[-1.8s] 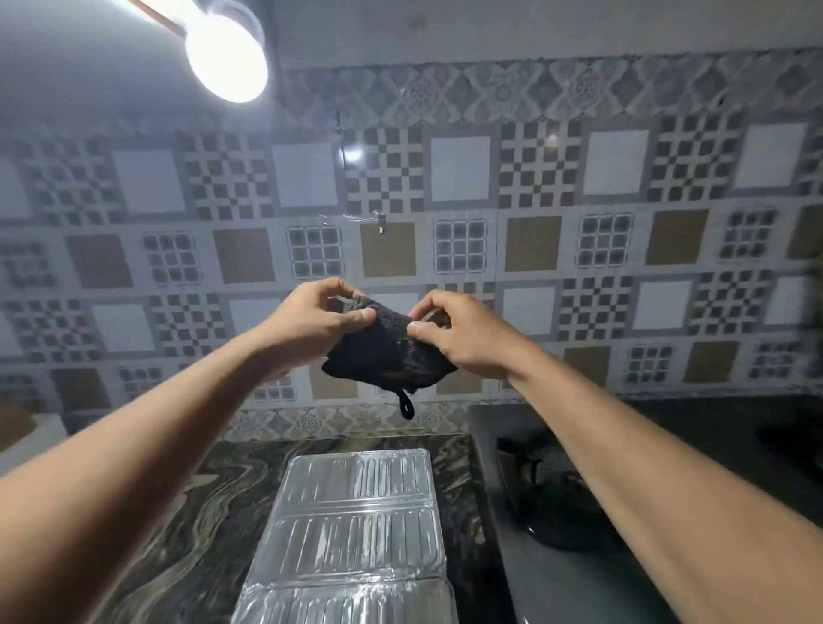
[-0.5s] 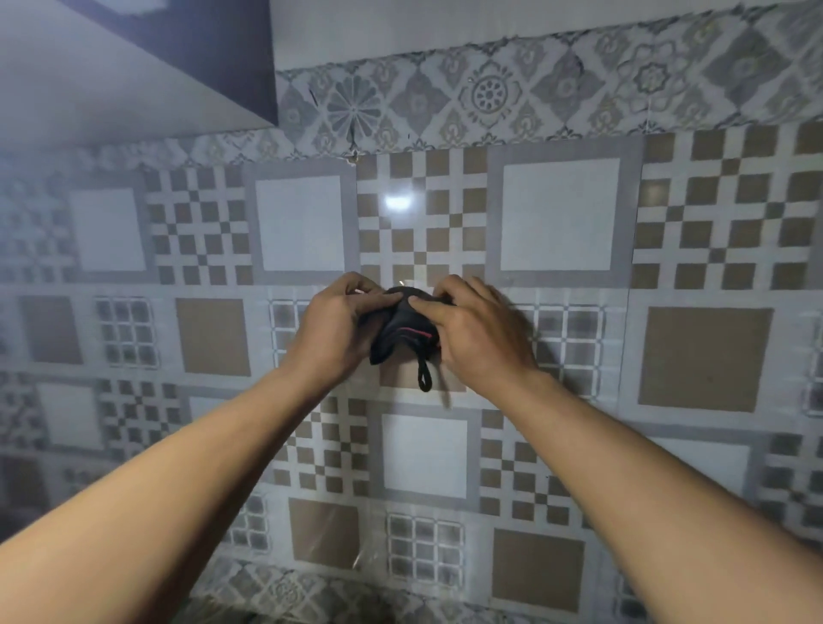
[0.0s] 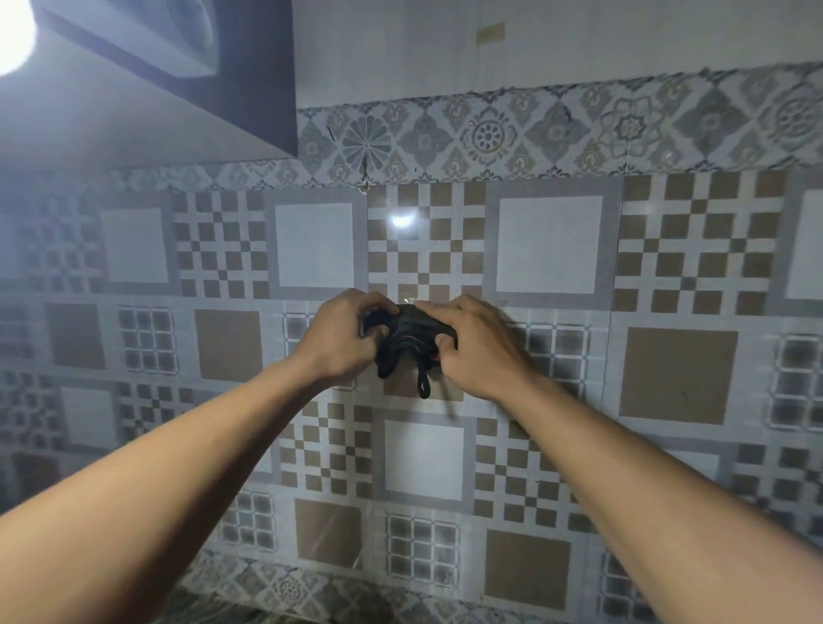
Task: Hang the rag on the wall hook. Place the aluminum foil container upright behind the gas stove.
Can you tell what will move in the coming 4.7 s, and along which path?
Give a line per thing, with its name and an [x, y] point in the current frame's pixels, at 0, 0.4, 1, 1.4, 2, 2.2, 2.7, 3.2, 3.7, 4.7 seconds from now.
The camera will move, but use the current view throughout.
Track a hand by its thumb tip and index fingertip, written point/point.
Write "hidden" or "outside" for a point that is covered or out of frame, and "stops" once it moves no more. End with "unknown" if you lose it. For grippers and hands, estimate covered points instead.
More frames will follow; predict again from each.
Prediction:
left hand: [385, 328]/[395, 311] [393, 332]/[370, 293] outside outside outside outside outside outside outside outside
right hand: [440, 334]/[420, 296] [434, 337]/[437, 284] outside/[281, 598] outside outside outside outside outside outside outside

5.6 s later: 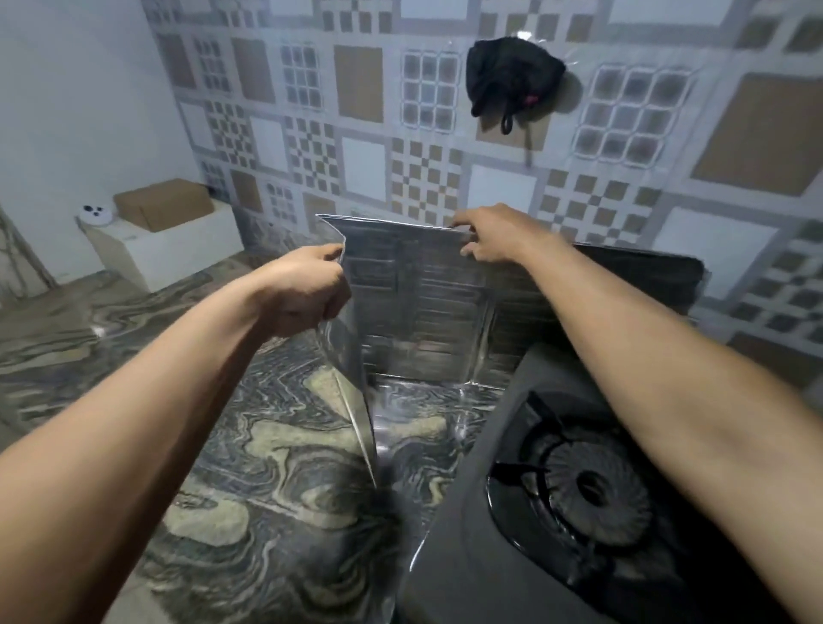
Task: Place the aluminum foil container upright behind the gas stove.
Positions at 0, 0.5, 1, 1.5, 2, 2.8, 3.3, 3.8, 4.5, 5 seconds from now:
folding aluminum foil splash guard: [450, 309] [536, 296] [595, 307] [654, 317] [679, 331] [660, 313] [676, 318] [684, 326] [670, 324] [671, 326]
left hand: [333, 308]/[369, 279] [416, 281]/[459, 236] [512, 293]/[520, 263] [548, 287]/[564, 260] [530, 312]/[538, 280] [505, 313]/[534, 249] [512, 309]/[544, 253] [535, 296]/[558, 229] [537, 289]/[567, 227] [662, 331]/[707, 272]
right hand: [467, 247]/[448, 220] [565, 245]/[528, 219] [583, 265]/[565, 221] [667, 264]/[640, 222] [561, 276]/[537, 239] [537, 294]/[540, 227] [550, 301]/[565, 223] [599, 317]/[601, 256] [625, 305]/[616, 263] [737, 335]/[720, 295]

